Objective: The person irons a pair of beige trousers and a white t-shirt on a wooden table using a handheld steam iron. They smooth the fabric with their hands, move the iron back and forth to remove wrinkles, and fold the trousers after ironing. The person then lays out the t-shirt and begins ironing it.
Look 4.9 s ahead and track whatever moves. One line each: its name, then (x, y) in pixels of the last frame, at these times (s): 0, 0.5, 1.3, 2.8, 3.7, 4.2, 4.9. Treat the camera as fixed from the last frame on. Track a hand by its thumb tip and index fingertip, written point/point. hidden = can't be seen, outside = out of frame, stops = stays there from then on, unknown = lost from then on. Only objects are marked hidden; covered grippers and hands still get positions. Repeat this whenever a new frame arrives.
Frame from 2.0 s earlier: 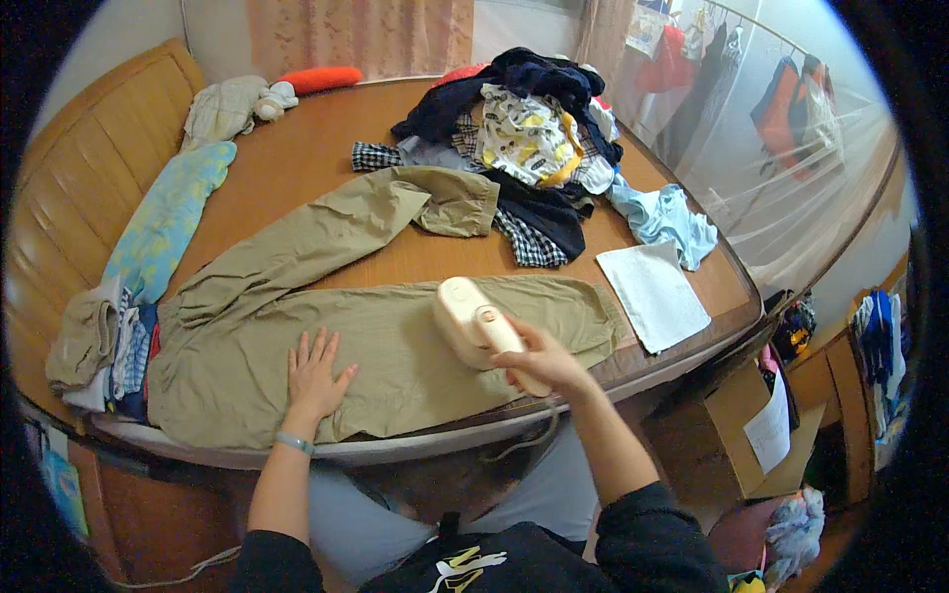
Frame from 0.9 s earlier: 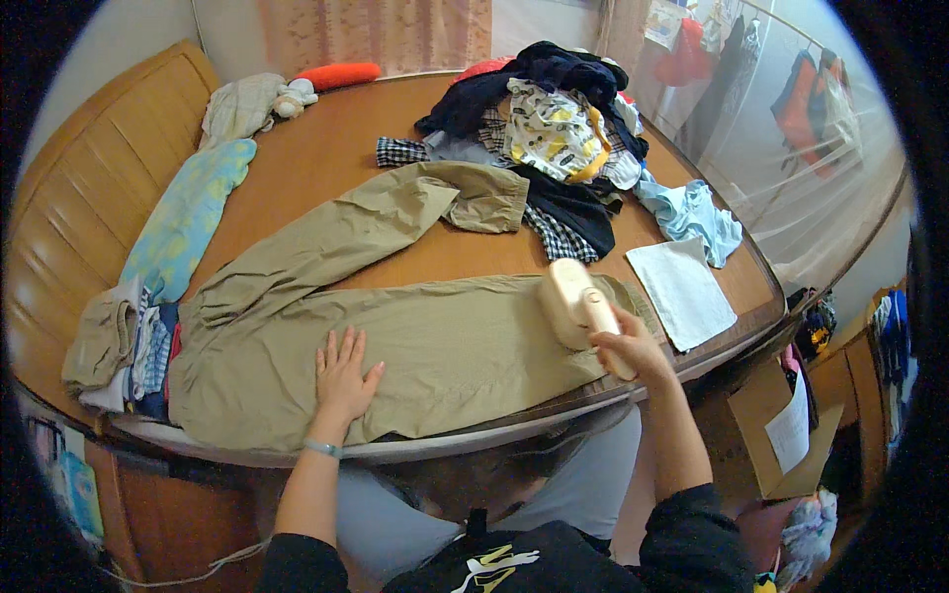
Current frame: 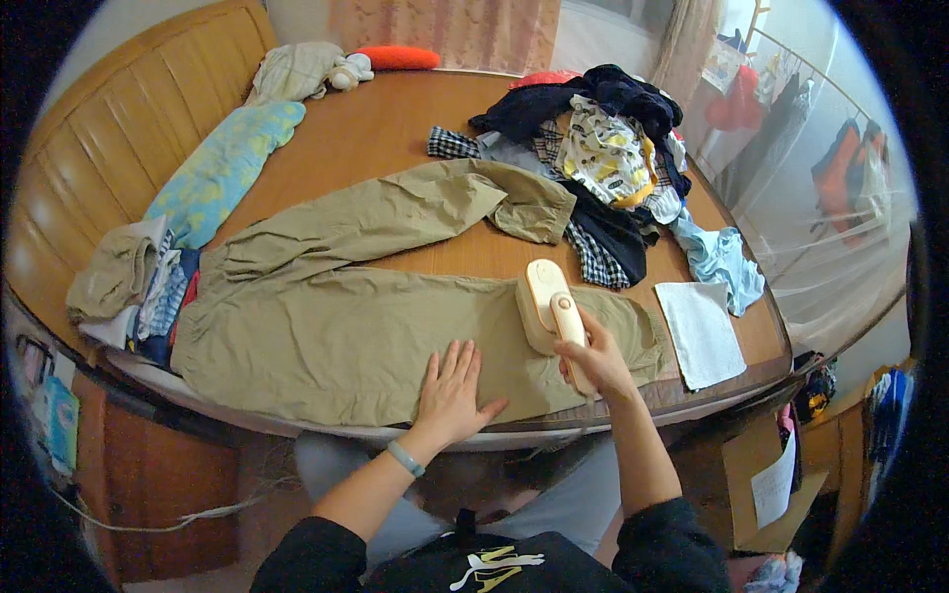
cream handheld steam iron: (552, 313) (547, 304) (673, 312) (720, 338) stops
beige trousers: (378, 311) (378, 311) (378, 311) (338, 279) (362, 225) (401, 349) (463, 348)
right hand: (559, 347)/(566, 307) (552, 337)/(559, 301) (683, 333)/(683, 310) (602, 214)/(613, 202) (679, 169)/(677, 158) (672, 335)/(665, 333) (660, 327)/(662, 316)

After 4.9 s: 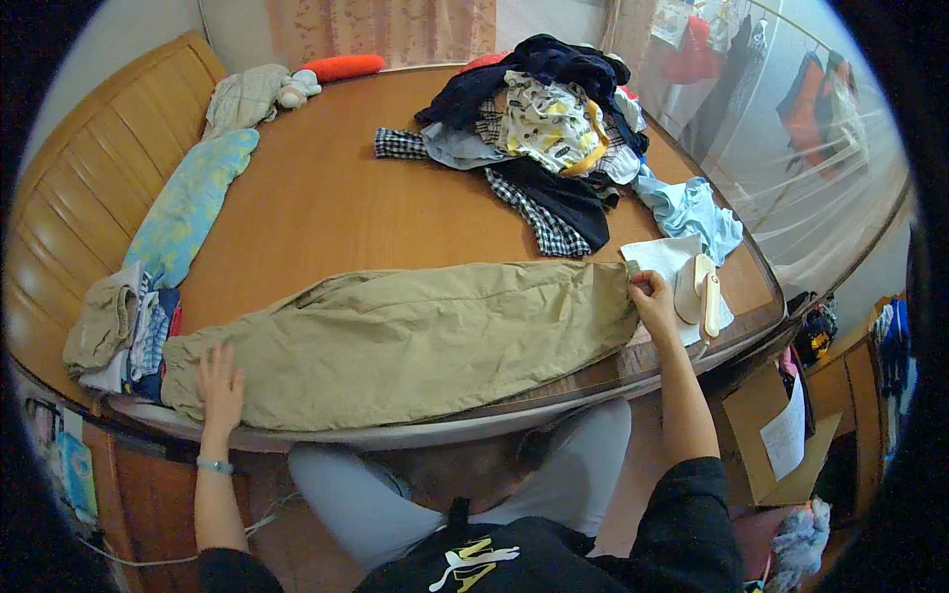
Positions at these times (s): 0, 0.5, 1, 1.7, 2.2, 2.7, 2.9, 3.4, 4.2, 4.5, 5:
beige trousers: (415, 341) (424, 343) (333, 359) (303, 355) (329, 354) (326, 342) (370, 341) (390, 346) (203, 313) (73, 270) (90, 321)
left hand: (240, 377)/(227, 353) (409, 359)/(400, 313) (451, 344)/(449, 309) (261, 380)/(221, 373) (182, 383)/(177, 390) (431, 351)/(408, 298) (457, 386)/(452, 355) (317, 362)/(285, 344) (155, 334)/(150, 305) unknown
right hand: (633, 291)/(634, 280) (634, 317)/(644, 317) (561, 234)/(559, 194) (345, 390)/(331, 350) (353, 364)/(345, 319) (525, 299)/(484, 293) (480, 343)/(489, 309) (495, 340)/(515, 320) (306, 294)/(311, 273) (100, 248)/(111, 238) (256, 363)/(257, 343)

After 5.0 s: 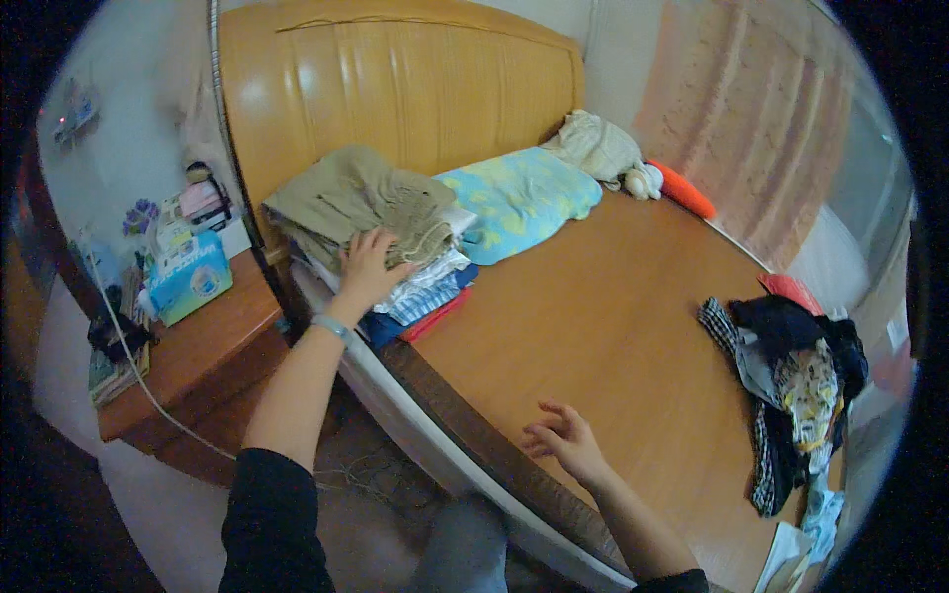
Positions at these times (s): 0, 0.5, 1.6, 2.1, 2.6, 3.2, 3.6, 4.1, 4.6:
pale blue-white t-shirt: (821, 513) (821, 513) (821, 513) (829, 506) (881, 405) (711, 513) (716, 533) (799, 446) (819, 462)
left hand: (409, 271)/(396, 240) (538, 346)/(548, 303) (614, 447)/(615, 415) (605, 447)/(604, 415) (680, 478)/(672, 441) (680, 462)/(684, 456) (676, 516)/(696, 466) (829, 291)/(817, 272) unknown
right hand: (535, 428)/(538, 406) (662, 517)/(666, 506) (800, 491)/(804, 493) (841, 471)/(842, 466) unknown

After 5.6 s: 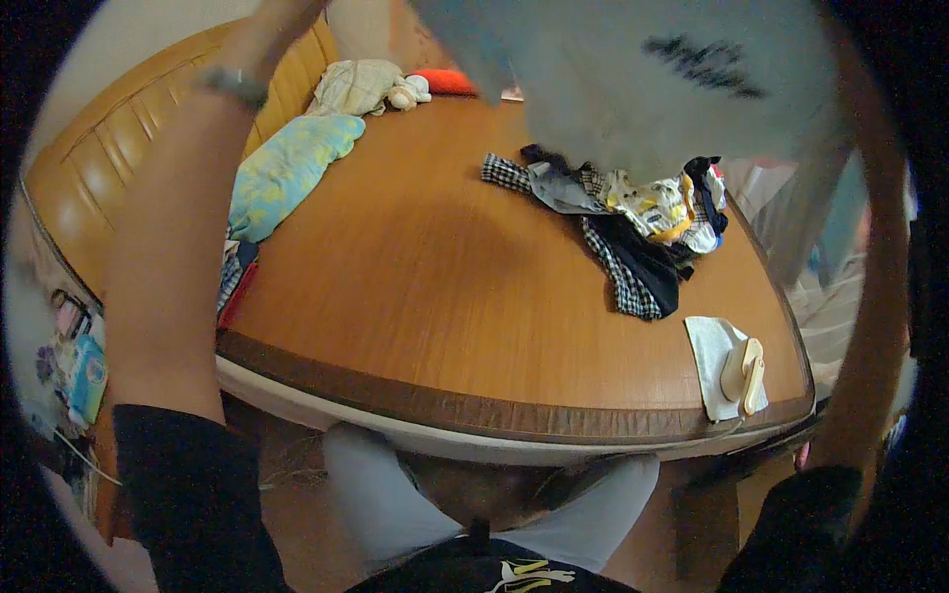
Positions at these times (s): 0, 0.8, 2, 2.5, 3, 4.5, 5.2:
pale blue-white t-shirt: (638, 82) (441, 320) (447, 296) (448, 303) (455, 300) (451, 288) (454, 310)
left hand: outside (318, 297)/(319, 278) (368, 154)/(357, 149) (343, 381)/(335, 387) (367, 357)/(376, 350) (367, 371)/(362, 366) (355, 434)/(361, 442)
right hand: (768, 23)/outside (578, 352)/(585, 327) (549, 191)/(551, 189) (571, 372)/(570, 343) (457, 432)/(447, 397) (465, 345)/(462, 331) (606, 390)/(604, 364)

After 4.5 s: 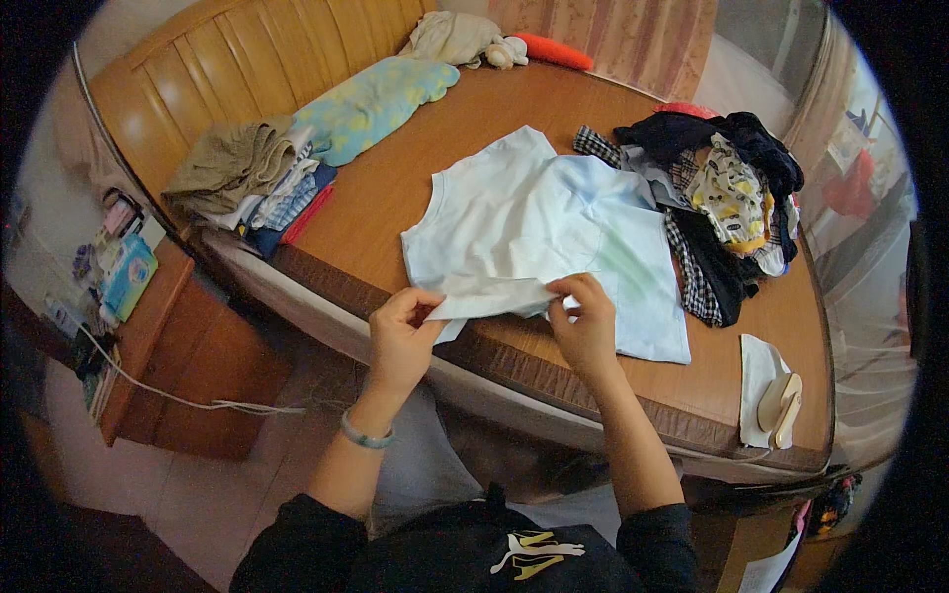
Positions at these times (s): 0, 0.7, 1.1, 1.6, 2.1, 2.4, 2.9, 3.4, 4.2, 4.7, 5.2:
pale blue-white t-shirt: (546, 245) (535, 270) (533, 270) (522, 306) (541, 230) (593, 36) (539, 275) (551, 293) (516, 294) (519, 273) (527, 280)
left hand: (446, 309)/(443, 303) (410, 372)/(413, 381) (415, 361)/(418, 381) (291, 331)/(319, 330) outside outside (390, 354)/(380, 359) (449, 289)/(444, 256) (438, 163)/(427, 162) (444, 129)/(434, 116) (495, 228)/(492, 194)
right hand: (551, 305)/(551, 289) (663, 387)/(668, 360) (681, 371)/(680, 359) (766, 363)/(763, 348) (761, 96)/(762, 94) (808, 27)/(800, 20) (697, 379)/(693, 373) (688, 357)/(697, 340) (626, 205)/(627, 202) (638, 177)/(643, 170) (632, 276)/(642, 247)

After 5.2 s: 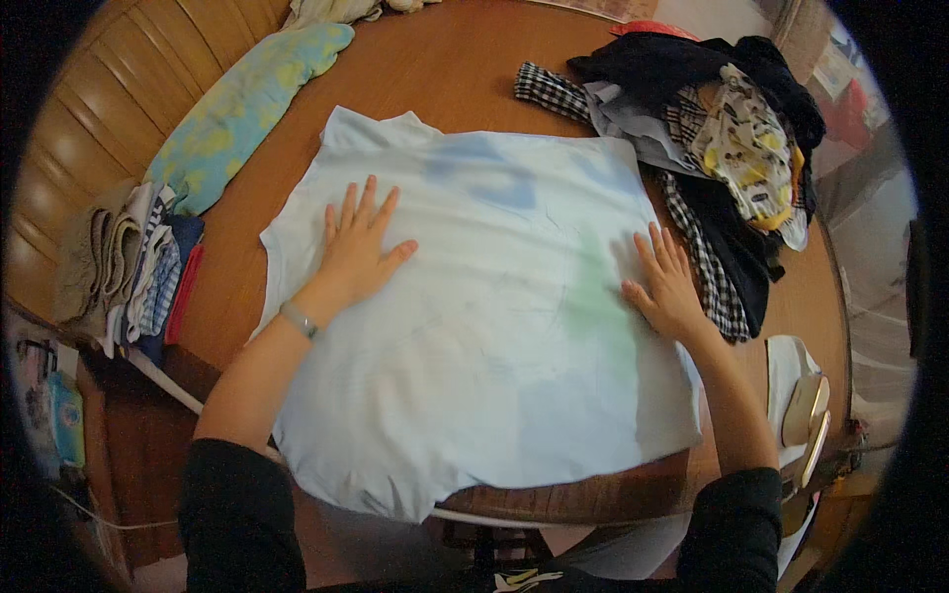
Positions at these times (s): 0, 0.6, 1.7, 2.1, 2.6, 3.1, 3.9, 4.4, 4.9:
cream handheld steam iron: (807, 420) (807, 420) (766, 395) (408, 417) (698, 407) (414, 329) (596, 308) (642, 366) (565, 380)
left hand: (413, 255)/(400, 202) (464, 463)/(463, 389) (336, 384)/(318, 341) (334, 379)/(320, 339) (333, 382)/(315, 340) (345, 311)/(337, 274) (353, 313)/(342, 276) (345, 314)/(337, 276) (344, 343)/(327, 302)
right hand: (627, 288)/(637, 239) (666, 405)/(689, 357) (762, 440)/(780, 384) (426, 478)/(443, 381) (697, 448)/(724, 384) (438, 391)/(448, 296) (606, 357)/(621, 290) (643, 420)/(670, 349) (579, 443)/(603, 348)

